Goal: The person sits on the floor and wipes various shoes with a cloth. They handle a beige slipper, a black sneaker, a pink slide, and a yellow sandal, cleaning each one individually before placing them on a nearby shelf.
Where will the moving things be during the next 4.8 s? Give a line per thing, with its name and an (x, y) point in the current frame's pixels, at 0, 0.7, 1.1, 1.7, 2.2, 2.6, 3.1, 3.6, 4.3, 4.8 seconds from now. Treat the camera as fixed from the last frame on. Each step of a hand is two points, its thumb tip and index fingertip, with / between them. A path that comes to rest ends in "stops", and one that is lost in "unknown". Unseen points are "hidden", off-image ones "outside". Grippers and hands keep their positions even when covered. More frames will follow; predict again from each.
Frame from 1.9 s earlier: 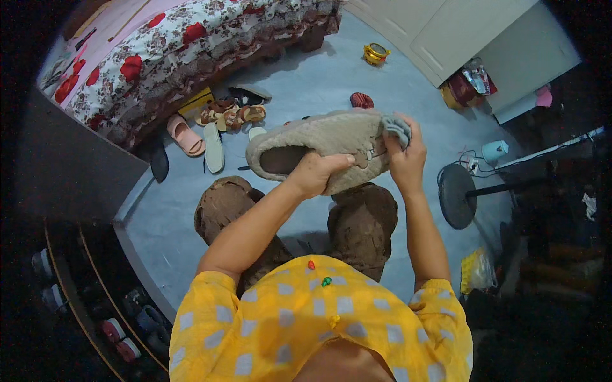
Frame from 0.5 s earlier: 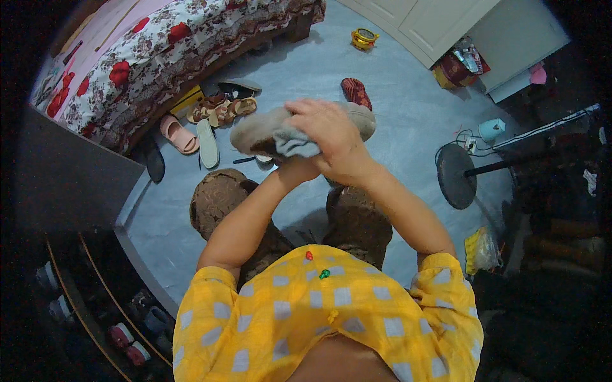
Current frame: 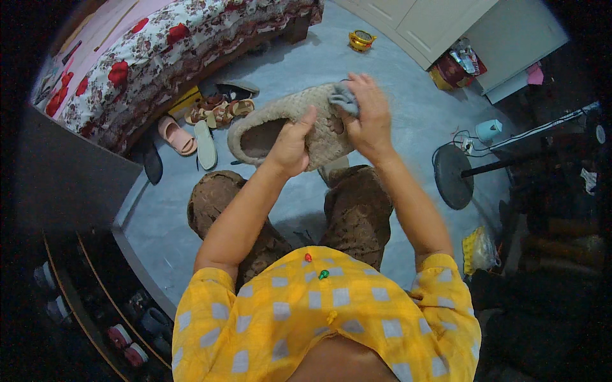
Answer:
beige fuzzy slipper: (295, 126) (306, 119) (307, 116) (297, 147) (122, 174) (135, 271) (129, 283) (123, 279) (124, 275) (124, 281)
gray-blue cloth: (343, 99) (324, 133) (342, 121) (367, 98) (313, 100) (293, 119) (277, 137) (290, 140) (298, 147) (362, 119)
left hand: (311, 107)/(329, 105) (283, 95)/(321, 93) (328, 119)/(338, 115) (320, 145)/(302, 120) (142, 177)/(138, 172) (142, 273)/(143, 277) (138, 286)/(142, 299) (130, 285)/(132, 298) (152, 270)/(142, 266) (160, 256)/(152, 255)
right hand: (346, 109)/(349, 83) (314, 145)/(332, 113) (338, 130)/(344, 108) (357, 106)/(356, 87) (305, 110)/(302, 97) (289, 127)/(288, 119) (274, 143)/(275, 139) (289, 148)/(286, 143) (299, 155)/(294, 146) (354, 124)/(356, 120)

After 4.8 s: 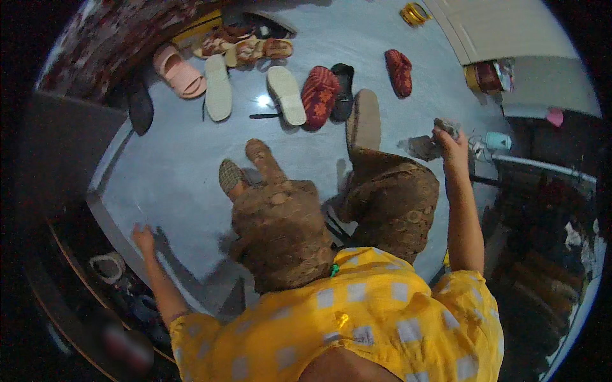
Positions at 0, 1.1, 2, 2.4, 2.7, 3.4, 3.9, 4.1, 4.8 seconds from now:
beige fuzzy slipper: (364, 124) (380, 129) (457, 203) (458, 219) (450, 216) (452, 219) (453, 208) (451, 208) (498, 217)
gray-blue cloth: (446, 129) (370, 139) (467, 182) (445, 133) (428, 184) (436, 150) (476, 200) (439, 200) (473, 179)
left hand: (145, 226)/(134, 225) (202, 175)/(200, 171) (431, 186)/(420, 140) (427, 197)/(421, 150) (417, 192)/(414, 148) (416, 189)/(416, 143) (421, 178)/(415, 140) (423, 179)/(415, 139) (446, 207)/(444, 185)
right hand: (436, 131)/(436, 126) (366, 144)/(372, 140) (455, 184)/(470, 165) (437, 140)/(461, 116) (419, 197)/(438, 169) (428, 159)/(443, 134) (462, 207)/(473, 184) (428, 209)/(451, 183) (462, 181)/(481, 168)

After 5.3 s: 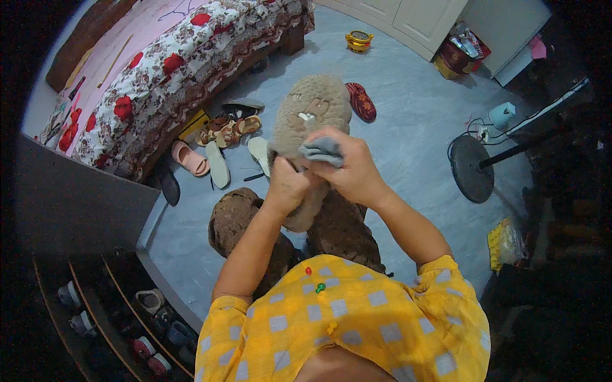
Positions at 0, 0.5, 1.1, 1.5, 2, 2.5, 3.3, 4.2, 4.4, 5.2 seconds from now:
beige fuzzy slipper: (308, 143) (291, 158) (287, 155) (295, 155) (310, 153) (309, 172) (308, 176) (315, 173) (312, 171) (308, 162)
gray-blue cloth: (321, 152) (292, 161) (291, 165) (313, 119) (362, 108) (362, 124) (323, 175) (294, 191) (326, 179) (298, 185)
left hand: (322, 172)/(317, 144) (290, 159)/(293, 138) (286, 161)/(285, 134) (305, 173)/(307, 149) (295, 168)/(310, 147) (334, 185)/(339, 171) (338, 198)/(343, 179) (332, 208)/(338, 182) (338, 193)/(340, 171) (320, 184)/(323, 165)
right hand: (316, 164)/(316, 138) (301, 160)/(288, 138) (295, 166)/(283, 148) (322, 123)/(311, 102) (342, 113)/(347, 98) (350, 130)/(352, 115) (332, 177)/(313, 158) (301, 198)/(281, 181) (337, 177)/(318, 160) (296, 187)/(287, 172)

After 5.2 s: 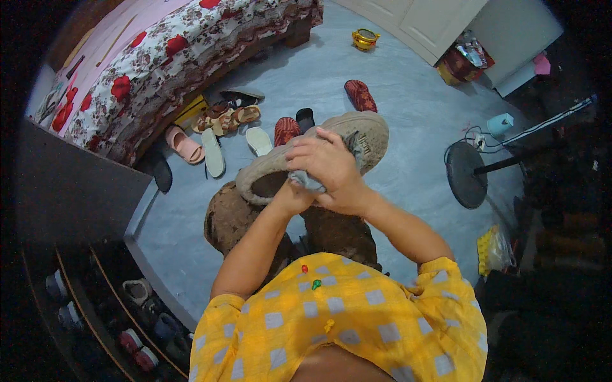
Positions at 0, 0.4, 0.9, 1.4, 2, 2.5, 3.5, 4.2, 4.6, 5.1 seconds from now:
beige fuzzy slipper: (314, 156) (310, 156) (315, 151) (357, 165) (337, 158) (314, 137) (270, 128) (133, 225) (145, 282) (128, 286)
gray-blue cloth: (306, 179) (372, 128) (390, 120) (435, 104) (363, 94) (320, 190) (318, 200) (313, 159) (287, 152) (271, 152)
left hand: (325, 179)/(329, 160) (330, 165)/(336, 147) (317, 154)/(323, 143) (276, 141)/(297, 143) (299, 162)/(330, 152) (277, 137)/(304, 129) (252, 132)/(283, 119) (133, 219)/(144, 209) (154, 280)/(154, 282) (135, 283)/(135, 298)
right hand: (303, 181)/(296, 165) (373, 130)/(369, 113) (376, 120)/(382, 110) (415, 107)/(418, 96) (360, 99)/(357, 79) (329, 189)/(310, 167) (311, 201)/(296, 180) (303, 165)/(298, 148) (281, 160)/(276, 148) (267, 162)/(266, 156)

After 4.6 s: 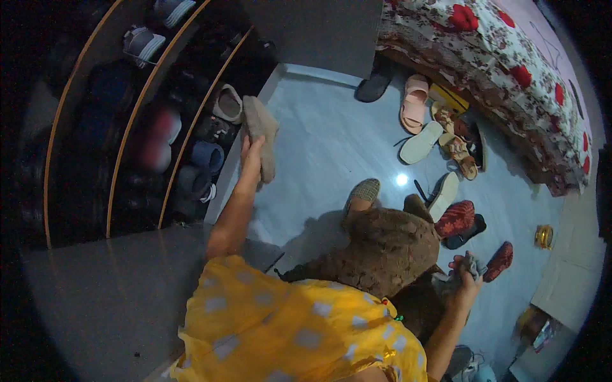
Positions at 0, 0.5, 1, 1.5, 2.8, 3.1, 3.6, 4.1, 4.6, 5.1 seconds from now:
beige fuzzy slipper: (260, 137) (230, 104) (223, 107) (228, 103) stops
gray-blue cloth: (470, 268) (460, 239) (448, 241) (444, 238) (432, 279) (431, 282) (434, 302) (448, 294) (456, 288) (460, 283)
black strap shoe with white sole: (421, 142) (421, 142) (421, 142) (421, 142) (421, 142) (421, 142) (421, 142) (421, 142) (423, 140) (418, 159)
left hand: (262, 135)/(255, 130) (238, 101)/(218, 106) (222, 96)/(208, 107) (232, 103)/(212, 108) (334, 241)/(334, 229) (339, 238)/(338, 226) (348, 226)/(346, 215) (395, 176)/(391, 161) (409, 165)/(411, 138) (408, 174)/(405, 160)
right hand: (463, 266)/(469, 252) (451, 239)/(454, 231) (442, 249)/(442, 240) (437, 243)/(439, 233) (422, 282)/(433, 267) (420, 285)/(431, 270) (422, 303)/(431, 287) (434, 295)/(444, 276) (445, 290)/(449, 270) (449, 287)/(452, 269)

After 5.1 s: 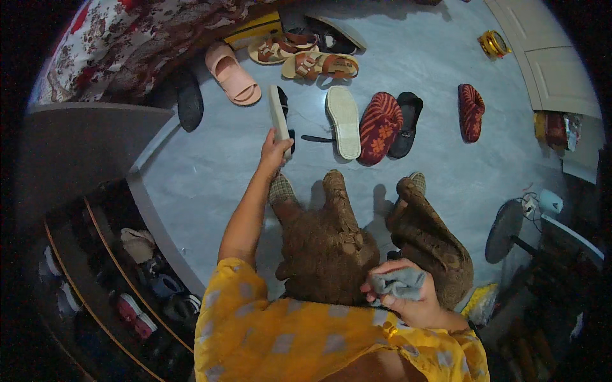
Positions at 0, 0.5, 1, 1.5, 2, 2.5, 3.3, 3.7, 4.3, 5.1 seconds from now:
gray-blue cloth: (398, 283) (390, 292) (392, 287) (442, 262) (429, 331) (513, 317) (519, 374) (558, 313) (509, 288) (547, 249)
black strap shoe with white sole: (281, 120) (277, 169) (279, 178) (363, 282) (394, 364) (526, 314) hidden (576, 293) (540, 257) (558, 229)
black strap shoe with white sole: (343, 122) (343, 122) (343, 122) (346, 216) (349, 226) (351, 237) (410, 151) (410, 124) (374, 109) (296, 78)
left hand: (288, 141)/(275, 129) (258, 176)/(270, 177) (237, 187)/(251, 187) (295, 280)/(292, 253) outside/(364, 327) (374, 188)/(364, 163) (440, 222)/(442, 234) (455, 259)/(462, 217) (444, 282)/(466, 242) (415, 206)/(415, 174)
right hand: (380, 302)/(374, 273) (372, 308)/(367, 281) (374, 297)/(378, 275) (423, 267)/(444, 244) (424, 357)/(394, 302) (488, 333)/(493, 309) unknown

